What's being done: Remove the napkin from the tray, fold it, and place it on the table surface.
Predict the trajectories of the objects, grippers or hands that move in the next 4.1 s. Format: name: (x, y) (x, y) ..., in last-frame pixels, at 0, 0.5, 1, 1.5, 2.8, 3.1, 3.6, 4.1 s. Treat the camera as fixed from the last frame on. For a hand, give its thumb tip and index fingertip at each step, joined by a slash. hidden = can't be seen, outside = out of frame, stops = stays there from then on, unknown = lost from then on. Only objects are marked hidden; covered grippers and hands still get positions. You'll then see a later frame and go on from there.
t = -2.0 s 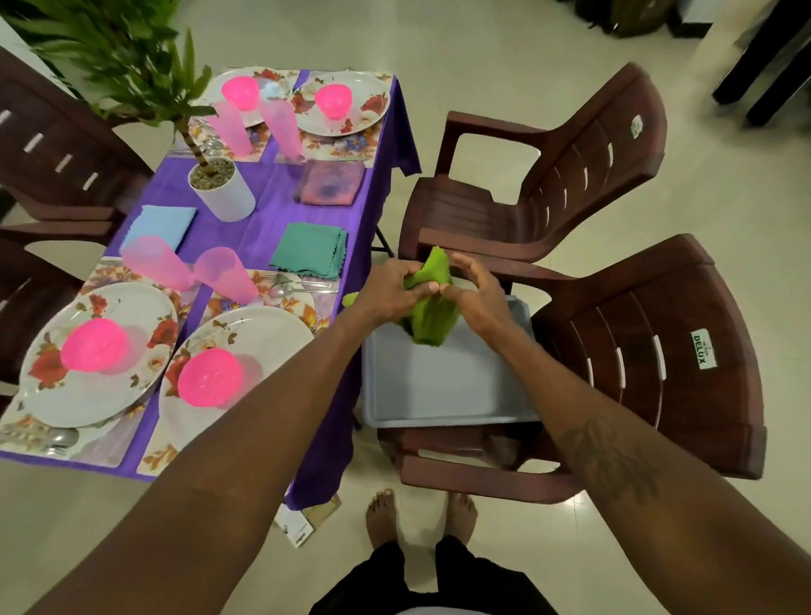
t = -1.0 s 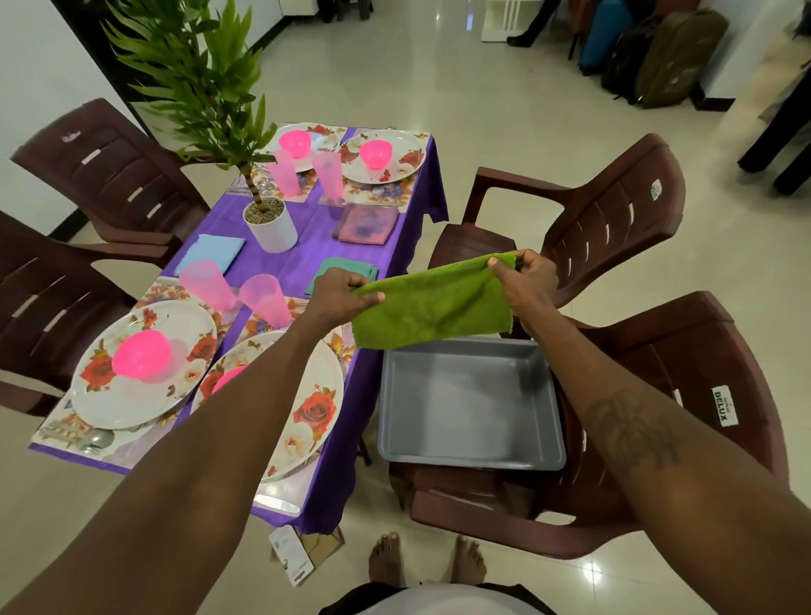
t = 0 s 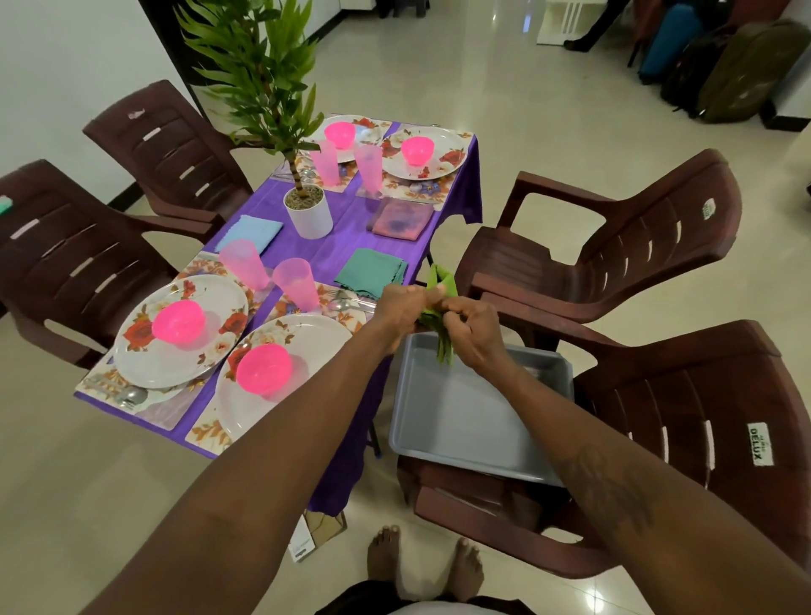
lime green napkin: (440, 311) (371, 347) (220, 371) (29, 383) outside outside outside outside
left hand: (440, 294)/(435, 304) (354, 325)/(363, 303) (187, 349)/(198, 341) outside outside outside outside outside
right hand: (450, 312)/(434, 316) (390, 330)/(387, 320) (226, 349)/(234, 345) (39, 361)/(77, 364) outside outside outside outside

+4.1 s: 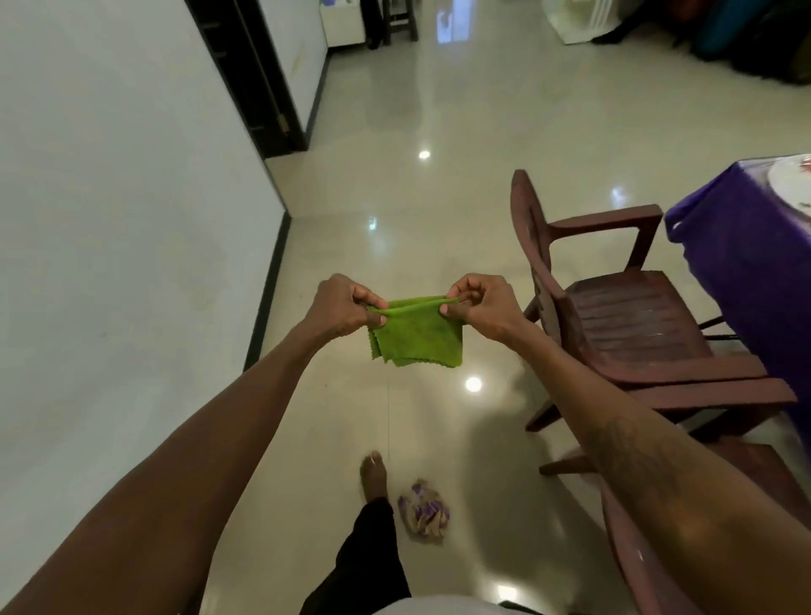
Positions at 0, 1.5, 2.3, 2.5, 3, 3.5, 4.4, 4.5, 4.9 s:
lime green napkin: (417, 332) (569, 96) (739, 81) (807, 86) outside outside outside outside outside
left hand: (384, 324)/(382, 307) (565, 70)/(571, 80) (778, 43)/(769, 70) outside outside outside outside outside outside
right hand: (442, 311)/(449, 302) (581, 75)/(585, 83) (760, 54)/(763, 51) outside outside outside outside outside outside

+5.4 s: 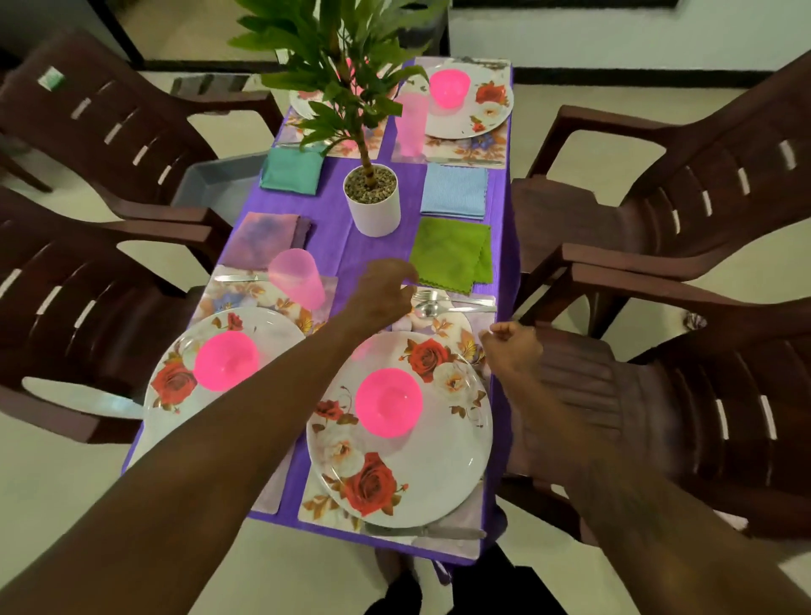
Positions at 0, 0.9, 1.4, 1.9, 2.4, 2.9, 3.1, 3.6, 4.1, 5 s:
steel table knife: (424, 531) (424, 531) (424, 531) (424, 531) (424, 531) (424, 531) (424, 531) (424, 531) (424, 531) (394, 527)
left hand: (405, 290)/(408, 281) (325, 407)/(328, 402) (323, 487)/(301, 495) (332, 499)/(300, 497) (333, 507)/(295, 494) (334, 509)/(304, 488) (334, 510)/(306, 489) (328, 516)/(302, 495) (324, 513)/(298, 493) (351, 548)/(354, 537)
right hand: (485, 333)/(491, 329) (486, 412)/(487, 406) (477, 497)/(483, 496) (449, 534)/(474, 524) (458, 528)/(477, 535) (461, 516)/(479, 527) (462, 519)/(481, 528) (462, 518)/(482, 512) (460, 514)/(470, 521) (433, 549)/(429, 539)

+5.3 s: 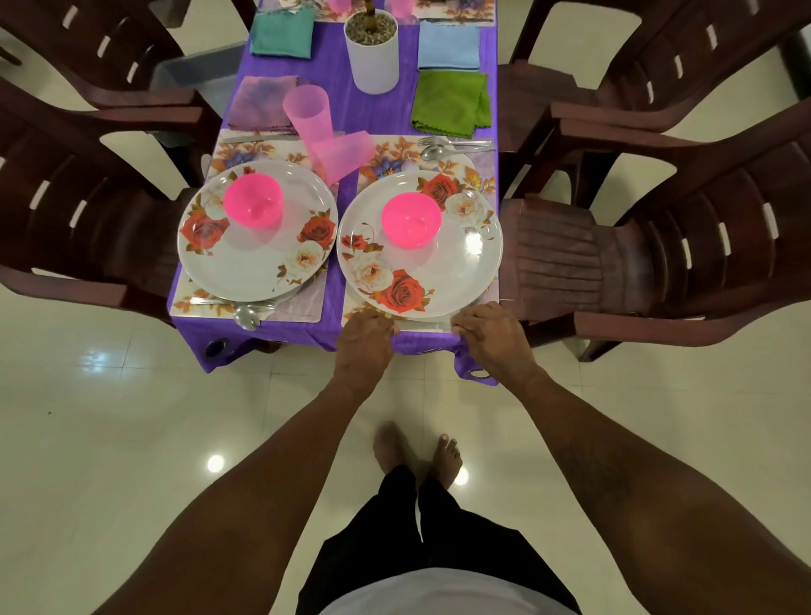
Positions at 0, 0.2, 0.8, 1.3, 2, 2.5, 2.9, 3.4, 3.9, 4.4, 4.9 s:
pink plastic tumbler: (343, 155) (343, 155) (343, 155) (343, 155) (343, 155) (343, 155) (343, 155) (346, 147) (375, 114) (376, 113) (386, 103)
left hand: (387, 334)/(389, 333) (391, 329)/(389, 328) (380, 293)/(372, 308) (377, 293)/(372, 306) (383, 324)/(385, 321) (389, 311)/(388, 309) (337, 186)/(314, 187) (343, 158)/(340, 172) (378, 125)/(369, 122) (393, 135)/(383, 116) (399, 112)/(392, 113)
right hand: (461, 330)/(462, 323) (467, 324)/(465, 317) (477, 287)/(477, 301) (474, 287)/(475, 296) (465, 329)/(469, 323) (464, 315)/(469, 315) (437, 228)/(442, 231) (427, 178)/(432, 185) (434, 167)/(435, 167) (448, 151)/(450, 156) (459, 141)/(456, 139)

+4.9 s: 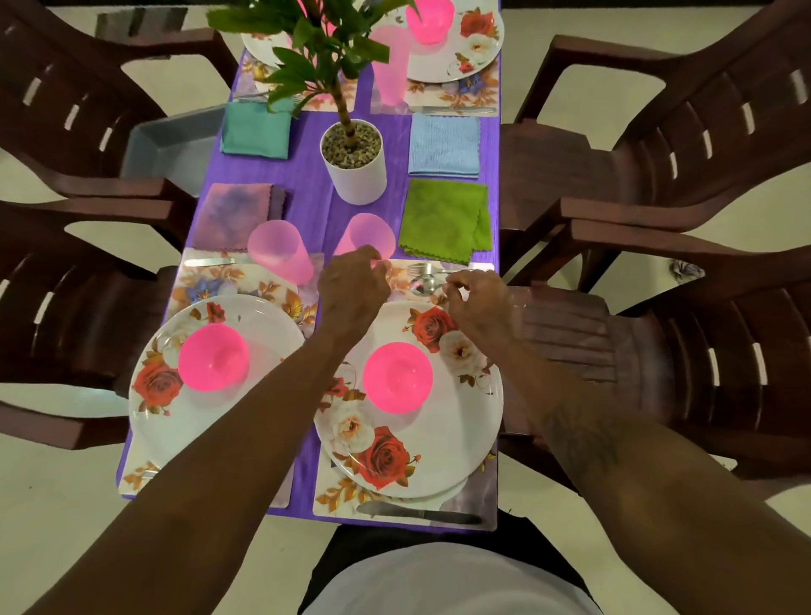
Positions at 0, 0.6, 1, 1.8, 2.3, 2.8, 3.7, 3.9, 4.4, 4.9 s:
pink plastic tumbler: (366, 241) (346, 253) stops
left hand: (380, 262)/(373, 257) (345, 275)/(347, 271) (356, 282)/(346, 256) (417, 283)/(418, 284) (423, 272)/(421, 280) (420, 271)/(418, 280) (413, 284)/(415, 284) (415, 280)/(418, 280) (414, 282)/(417, 282) (425, 268)/(422, 275)
right hand: (451, 287)/(449, 279) (452, 302)/(450, 289) (457, 299)/(454, 286) (459, 294)/(455, 292) (457, 292)/(454, 292) (456, 290)/(452, 291) (451, 293)/(447, 293) (451, 293)/(447, 293) (449, 291)/(447, 293) (483, 291)/(481, 287)

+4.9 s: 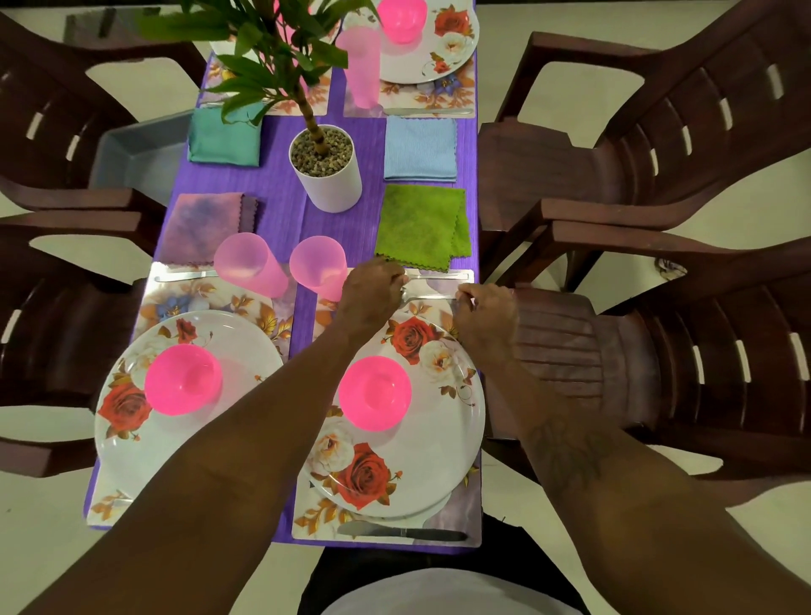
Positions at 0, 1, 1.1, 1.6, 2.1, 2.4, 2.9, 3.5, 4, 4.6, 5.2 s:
white floral plate: (392, 416) (392, 416) (392, 416) (387, 413) (397, 411) (399, 409) (407, 403) stops
white floral plate: (185, 401) (185, 401) (185, 401) (185, 401) (185, 401) (185, 401) (185, 401) (187, 414) (182, 408) (159, 413) (159, 413)
small pink bowl: (375, 393) (362, 396) (359, 397) (370, 393) stops
steel fork: hidden (169, 518) (169, 518) (169, 518) (169, 518) (169, 518) (169, 518) (169, 518) (169, 518) (151, 511) (158, 508)
left hand: (402, 278)/(400, 285) (318, 387)/(324, 399) (295, 394)/(305, 412) (294, 439)/(292, 451) (304, 432)/(300, 434) (305, 431)/(302, 440) (179, 455)/(183, 458) (113, 472)/(113, 469) (125, 451)/(120, 442) (123, 513)/(140, 501) (131, 514)/(142, 499)
right hand: (463, 300)/(461, 295) (379, 379)/(387, 369) (378, 375)/(387, 373) (447, 382)/(465, 363) (471, 381)/(478, 371) (478, 373)/(483, 360) (308, 415)/(312, 413) (258, 462)/(264, 465) (254, 450)/(256, 453) (148, 527)/(172, 508) (157, 533)/(182, 501)

